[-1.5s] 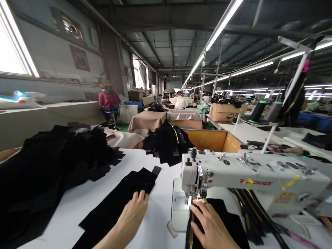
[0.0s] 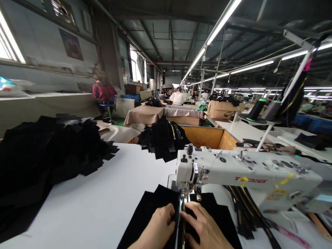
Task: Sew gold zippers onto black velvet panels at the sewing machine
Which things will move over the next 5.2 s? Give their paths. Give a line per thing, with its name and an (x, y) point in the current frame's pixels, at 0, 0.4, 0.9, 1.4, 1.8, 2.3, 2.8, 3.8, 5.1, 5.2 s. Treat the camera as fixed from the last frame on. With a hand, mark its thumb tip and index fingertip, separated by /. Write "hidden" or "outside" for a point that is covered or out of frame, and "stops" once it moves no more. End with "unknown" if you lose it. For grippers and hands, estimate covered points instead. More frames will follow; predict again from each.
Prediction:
plain black velvet panel: (146, 218) (152, 220) (145, 228) (140, 228) (144, 222) (151, 217) (152, 214) stops
black velvet panel with gold zipper: (212, 220) (213, 222) (213, 228) (212, 229) (213, 227) (213, 222) (213, 221) (213, 222) (213, 217) (213, 217)
left hand: (166, 223)/(172, 221) (172, 225)/(179, 218) (175, 211)/(173, 212) (170, 213)/(171, 210) (170, 225)/(180, 215) (177, 222)/(187, 217) (172, 222)/(187, 210) (172, 221)/(187, 211) (174, 211)/(187, 202) (175, 210)/(187, 201)
right hand: (190, 236)/(179, 216) (193, 236)/(182, 222) (185, 240)/(176, 211) outside/(162, 219) (189, 233)/(178, 224) (193, 234)/(181, 217) (192, 234)/(182, 223) (194, 222)/(184, 210) (194, 221)/(185, 205) (195, 225)/(185, 208)

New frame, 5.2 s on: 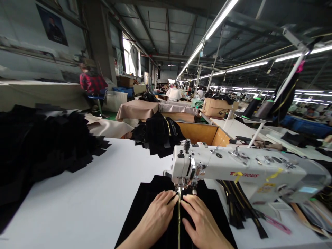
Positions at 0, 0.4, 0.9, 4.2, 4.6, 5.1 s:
plain black velvet panel: (145, 209) (144, 211) (145, 224) hidden (151, 209) (150, 195)
black velvet panel with gold zipper: (206, 210) (209, 215) (210, 227) (210, 214) (209, 212) (208, 203)
left hand: (169, 206)/(182, 196) (170, 207)/(182, 198) outside/(178, 243) unknown
right hand: (189, 219)/(179, 203) (189, 217)/(180, 202) outside (185, 243)/(182, 246) (186, 239)/(180, 243) (185, 227)/(177, 225)

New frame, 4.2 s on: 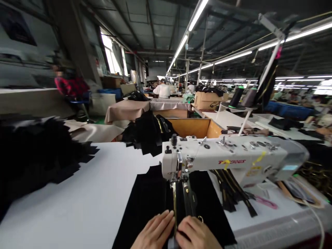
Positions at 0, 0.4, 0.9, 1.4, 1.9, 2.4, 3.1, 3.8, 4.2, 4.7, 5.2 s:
plain black velvet panel: hidden (146, 209) (144, 196) (146, 187) (147, 186) (146, 185) (147, 186) (148, 181) stops
black velvet panel with gold zipper: (203, 204) (202, 203) (201, 195) (200, 188) (200, 186) (200, 187) (200, 186) (200, 184) stops
right hand: (180, 236)/(178, 239) (182, 232)/(176, 237) (180, 220)/(173, 220) (180, 204)/(172, 205) (183, 203)/(171, 201) (182, 203)/(172, 201) (183, 202)/(173, 202) (182, 196)/(173, 196) (176, 192)/(172, 196) (176, 190)/(173, 193) (182, 185)/(179, 188)

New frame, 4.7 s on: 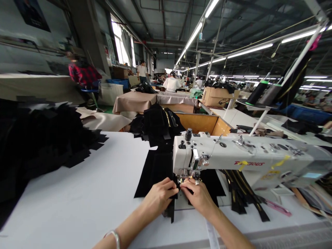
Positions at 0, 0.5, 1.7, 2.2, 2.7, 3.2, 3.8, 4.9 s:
left hand: (171, 191)/(177, 196) (176, 195)/(180, 196) (173, 186)/(177, 189) (171, 191)/(179, 193) (172, 194)/(180, 195) (170, 194)/(179, 196) (172, 189)/(179, 190) (170, 193)/(181, 193)
right hand: (184, 185)/(180, 188) (191, 180)/(187, 183) (184, 188)/(180, 188) (182, 186)/(179, 189) (192, 184)/(186, 187) (191, 188)/(182, 189) (189, 187)/(181, 186) (187, 183)/(183, 185)

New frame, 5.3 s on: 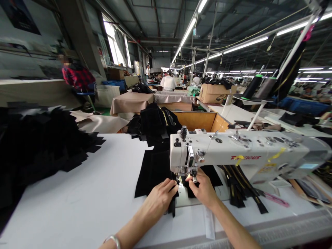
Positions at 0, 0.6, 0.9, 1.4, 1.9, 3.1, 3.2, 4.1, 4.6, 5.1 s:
plain black velvet panel: (155, 170) (155, 169) (156, 167) (156, 168) (156, 169) (144, 169) (142, 169) (140, 170) (134, 168) (133, 168)
black velvet panel with gold zipper: (209, 175) (208, 175) (208, 173) (207, 173) (206, 172) (167, 152) (167, 152) (165, 154) (163, 155) (163, 155)
left hand: (169, 193)/(178, 192) (171, 191)/(178, 190) (173, 189)/(179, 189) (175, 189)/(180, 188) (174, 188)/(179, 189) (160, 190)/(167, 178) (158, 189)/(165, 178) (156, 180)/(162, 179) (154, 181)/(160, 179) (155, 177)/(159, 180)
right hand: (191, 180)/(186, 183) (189, 183)/(183, 185) (189, 183)/(183, 182) (189, 182)/(183, 180) (189, 181)/(183, 180) (187, 179)/(184, 183) (187, 179)/(185, 182) (189, 182)/(183, 184) (170, 179)/(162, 176) (168, 177)/(163, 178)

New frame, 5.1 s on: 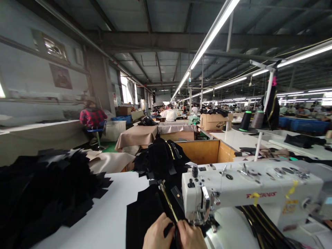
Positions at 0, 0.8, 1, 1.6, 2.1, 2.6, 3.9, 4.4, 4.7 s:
plain black velvet panel: (145, 214) (146, 220) (145, 219) (144, 222) (145, 222) (152, 246) (154, 218) outside outside
black velvet panel with gold zipper: (175, 195) (176, 197) (177, 197) (177, 198) (177, 198) (179, 205) (180, 199) (167, 219) (155, 239)
left hand: (169, 227)/(174, 231) (174, 224)/(176, 229) (171, 221)/(174, 227) (173, 223)/(175, 230) (173, 219)/(176, 236) (166, 189)/(163, 185) (168, 170)/(166, 170) (132, 218)/(132, 227) outside
right hand: (184, 226)/(178, 229) (186, 227)/(179, 229) (185, 226)/(178, 227) (183, 228)/(177, 230) (188, 233)/(178, 229) outside outside outside outside

